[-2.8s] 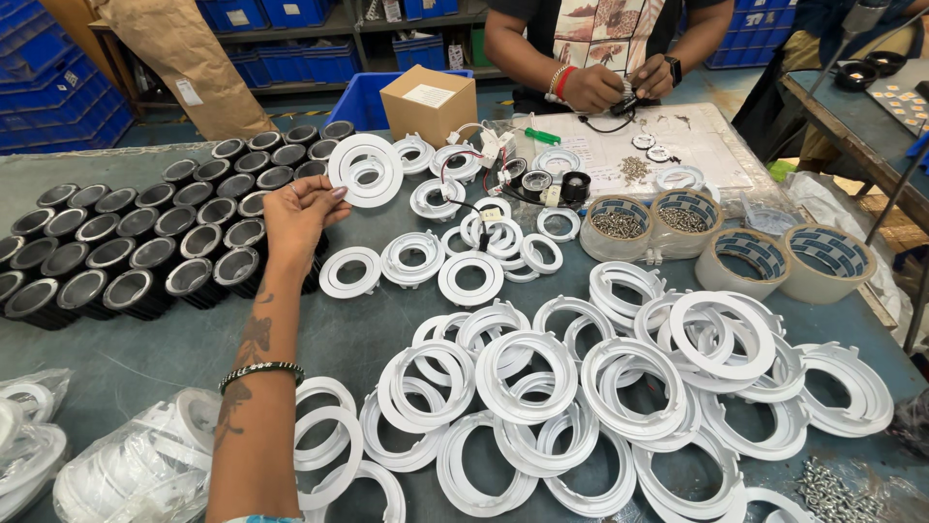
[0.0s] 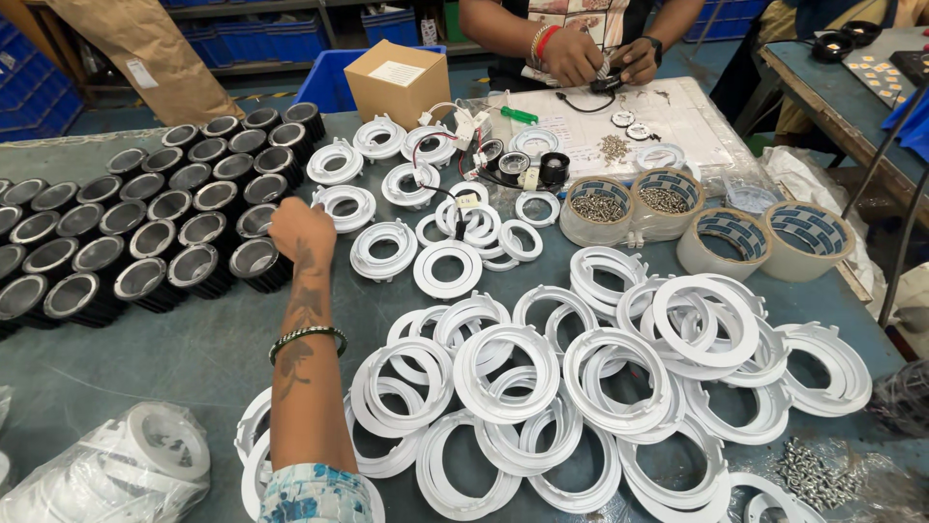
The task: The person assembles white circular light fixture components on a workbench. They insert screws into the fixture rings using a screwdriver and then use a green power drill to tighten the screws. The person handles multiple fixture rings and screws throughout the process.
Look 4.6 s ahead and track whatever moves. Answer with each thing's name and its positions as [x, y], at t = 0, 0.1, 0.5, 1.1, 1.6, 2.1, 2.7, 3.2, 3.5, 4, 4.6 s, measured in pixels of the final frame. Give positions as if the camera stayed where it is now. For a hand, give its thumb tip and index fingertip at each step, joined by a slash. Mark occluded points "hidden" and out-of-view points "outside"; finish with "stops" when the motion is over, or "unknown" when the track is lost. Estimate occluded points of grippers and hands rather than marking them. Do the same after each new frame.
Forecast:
white fixture ring assembly: [344, 208] [346, 209] [351, 210] [349, 234] stops
left hand: [322, 206]/[308, 215] [324, 209]/[308, 215] [329, 206]/[316, 209] outside outside outside outside outside outside outside outside

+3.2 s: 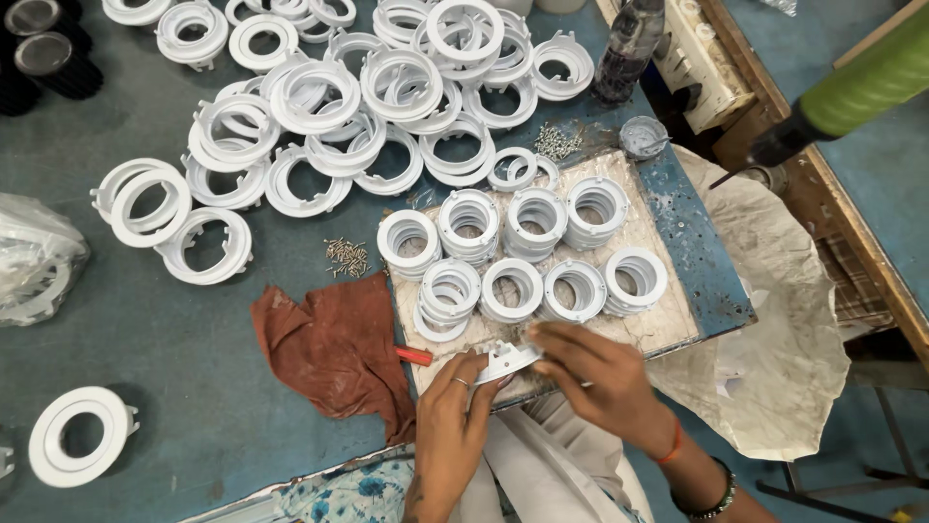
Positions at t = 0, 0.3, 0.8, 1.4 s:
white fixture ring assembly: [505, 360] [502, 358] [508, 348] [500, 339]
green power drill: [859, 87] [859, 87] [921, 158] [876, 254]
left hand: [492, 380]/[488, 361] [500, 372]/[492, 355] [483, 354]/[488, 354] [479, 348]/[489, 343]
right hand: [551, 356]/[549, 325] [886, 142]/[928, 110] outside outside/[902, 157]

